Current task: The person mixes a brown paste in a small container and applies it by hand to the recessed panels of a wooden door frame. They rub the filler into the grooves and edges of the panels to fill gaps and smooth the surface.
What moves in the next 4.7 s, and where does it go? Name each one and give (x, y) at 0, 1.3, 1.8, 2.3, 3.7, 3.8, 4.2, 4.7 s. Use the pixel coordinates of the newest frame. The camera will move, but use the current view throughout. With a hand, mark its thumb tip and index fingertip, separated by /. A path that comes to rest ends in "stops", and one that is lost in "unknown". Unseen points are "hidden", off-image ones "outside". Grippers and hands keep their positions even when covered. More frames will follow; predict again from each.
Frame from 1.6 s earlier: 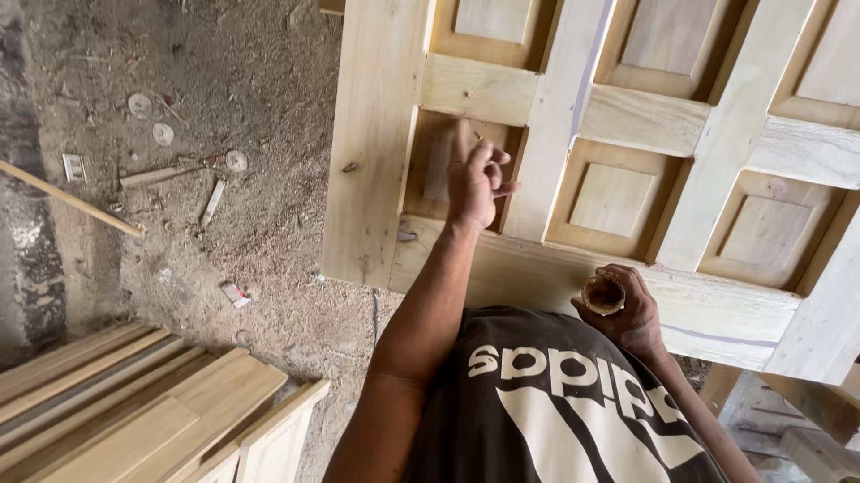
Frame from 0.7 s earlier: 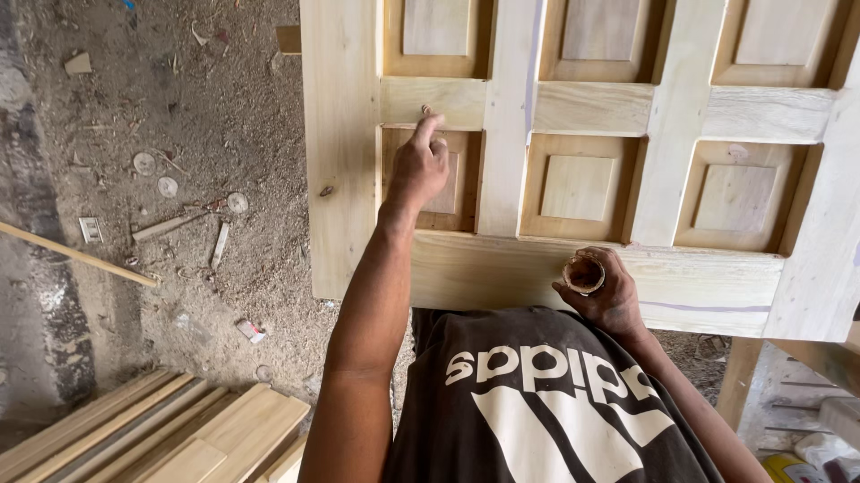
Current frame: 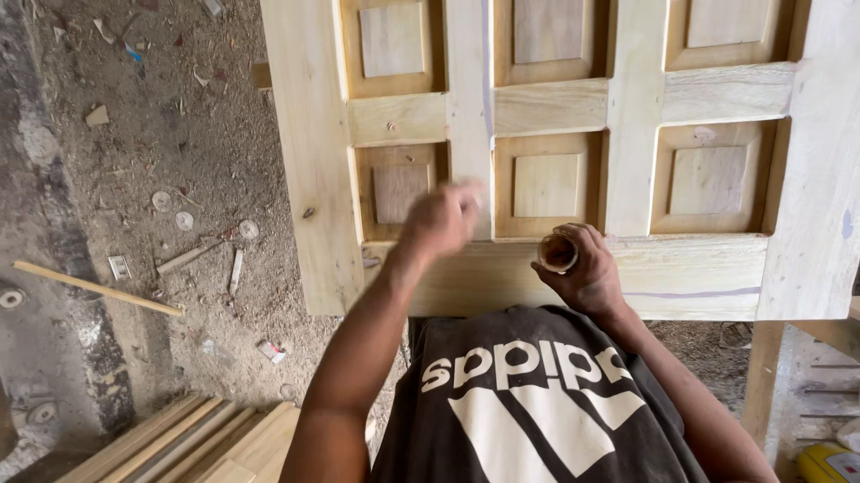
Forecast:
small round container of brown paste: (558, 254) (557, 240) (559, 250) (559, 264) (558, 261) (558, 260) (504, 281) (466, 296)
left hand: (470, 203)/(481, 190) (492, 204)/(507, 188) (467, 152)/(480, 123) (477, 163)/(485, 134) (444, 124)/(454, 95) (445, 176)/(452, 150) (489, 304)/(503, 294) (451, 318)/(464, 298)
right hand: (536, 269)/(559, 233) (544, 252)/(558, 221) (543, 260)/(558, 227) (543, 273)/(559, 240) (541, 275)/(560, 239) (540, 273)/(559, 236) (507, 296)/(503, 261) (474, 303)/(465, 273)

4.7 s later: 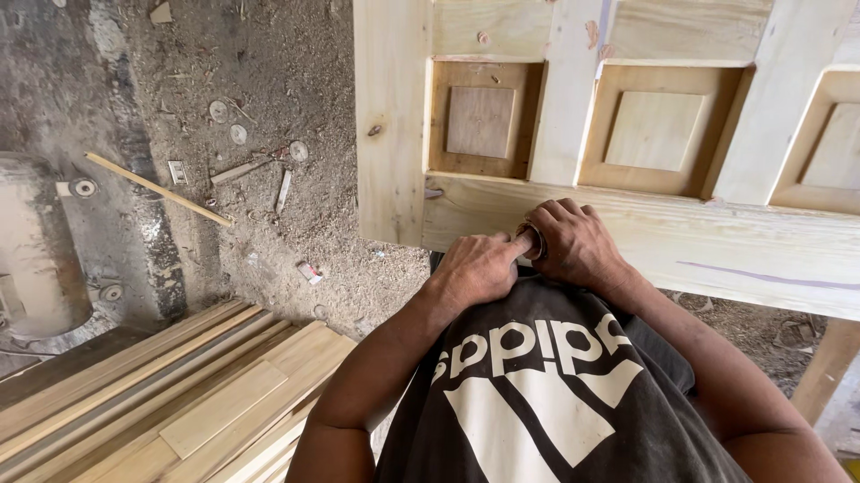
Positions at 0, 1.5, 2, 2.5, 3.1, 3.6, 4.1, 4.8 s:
small round container of brown paste: (531, 241) (465, 238) (508, 230) (539, 222) (533, 232) (536, 211) (538, 222) (525, 228)
left hand: (511, 261)/(528, 243) (413, 248)/(453, 236) (445, 232)/(508, 216) (493, 276)/(537, 207) (488, 247)/(547, 214) (484, 263)/(531, 204) (482, 267)/(536, 229) (472, 263)/(519, 218)
right hand: (537, 250)/(534, 217) (444, 233)/(485, 210) (494, 243)/(521, 205) (524, 205)/(573, 192) (523, 209)/(565, 193) (517, 205)/(568, 182) (531, 203)/(572, 189) (522, 212)/(557, 199)

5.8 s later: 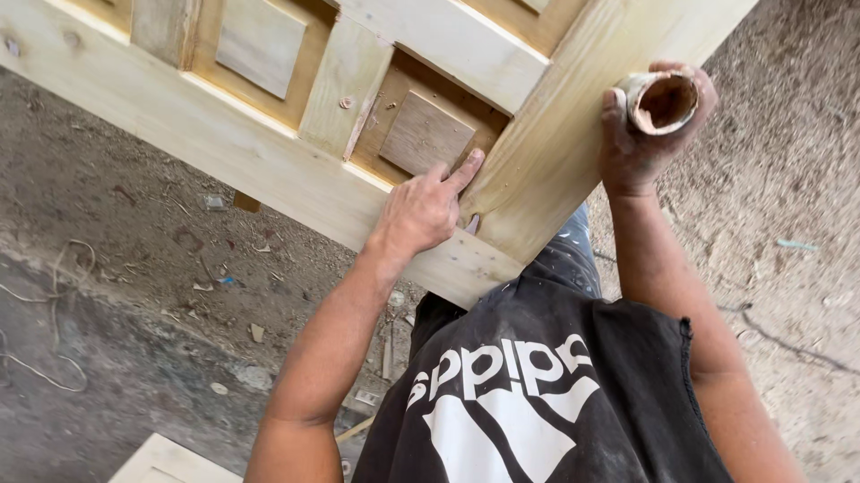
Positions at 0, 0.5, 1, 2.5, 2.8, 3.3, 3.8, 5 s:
left hand: (451, 199)/(480, 152) (447, 187)/(473, 159) (488, 170)/(483, 93) (469, 164)/(495, 123) (460, 154)/(494, 118) (458, 186)/(488, 139) (467, 154)/(457, 81) (560, 164)/(502, 107)

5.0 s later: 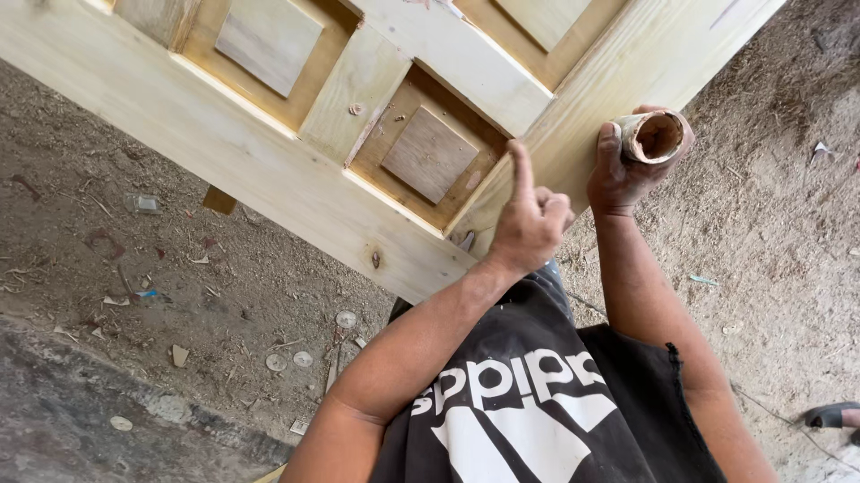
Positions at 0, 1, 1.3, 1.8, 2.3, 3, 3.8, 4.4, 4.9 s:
small round container of brown paste: (653, 137) (646, 135) (595, 271) (374, 337) (329, 336) (284, 255) (476, 297) (519, 317) (517, 319)
left hand: (569, 190)/(513, 134) (568, 287)/(559, 243) (400, 350)/(397, 346) (274, 332)/(275, 329) (290, 349)/(286, 335) (267, 290)/(282, 264) (289, 197)/(285, 131) (296, 198)/(286, 136) (392, 267)/(417, 219)
right hand: (614, 126)/(664, 109) (603, 135)/(654, 116) (553, 275)/(586, 251) (369, 356)/(371, 317) (322, 351)/(334, 321) (288, 254)/(294, 225) (459, 273)/(492, 290) (494, 288)/(525, 312) (498, 293)/(529, 310)

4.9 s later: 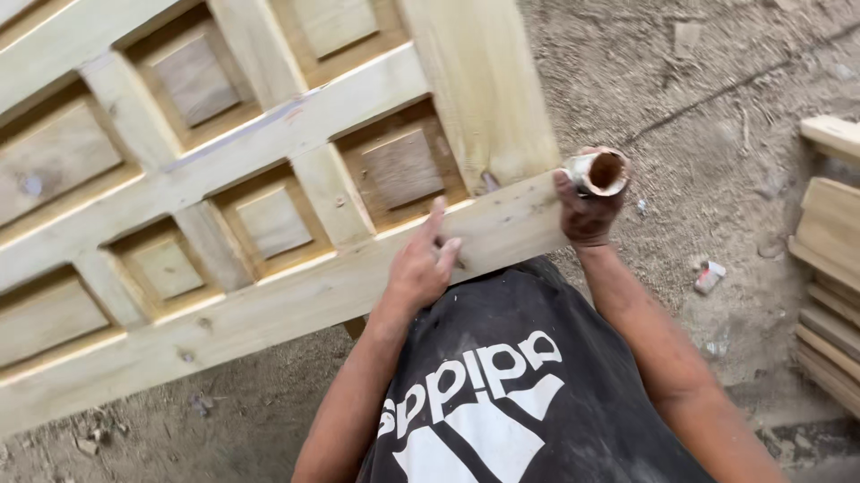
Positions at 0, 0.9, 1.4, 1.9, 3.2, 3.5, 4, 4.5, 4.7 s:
small round container of brown paste: (599, 173) (604, 173) (419, 182) (295, 276) (314, 267) stops
left hand: (457, 248)/(437, 203) (522, 221)/(522, 216) (318, 305)/(318, 288) (199, 307)/(197, 287) (201, 237)/(198, 194) (194, 240)/(195, 198) (193, 237)/(198, 195) (190, 234)/(199, 193) (199, 234)/(203, 197)
right hand: (558, 176)/(601, 155) (561, 172)/(606, 158) (394, 200)/(410, 161) (279, 293)/(288, 255) (291, 267)/(313, 244) stops

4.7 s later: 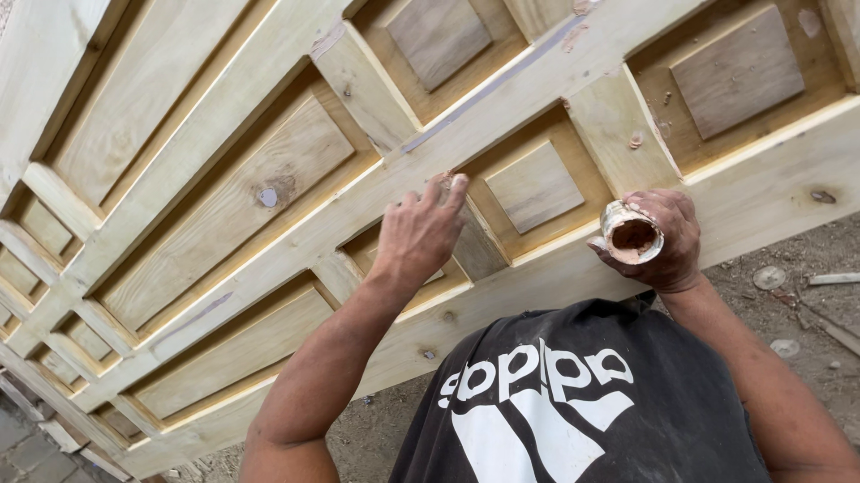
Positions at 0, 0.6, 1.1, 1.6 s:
left hand: (460, 220)/(456, 177) (444, 230)/(431, 181) (440, 241)/(422, 192) (436, 233)/(412, 199)

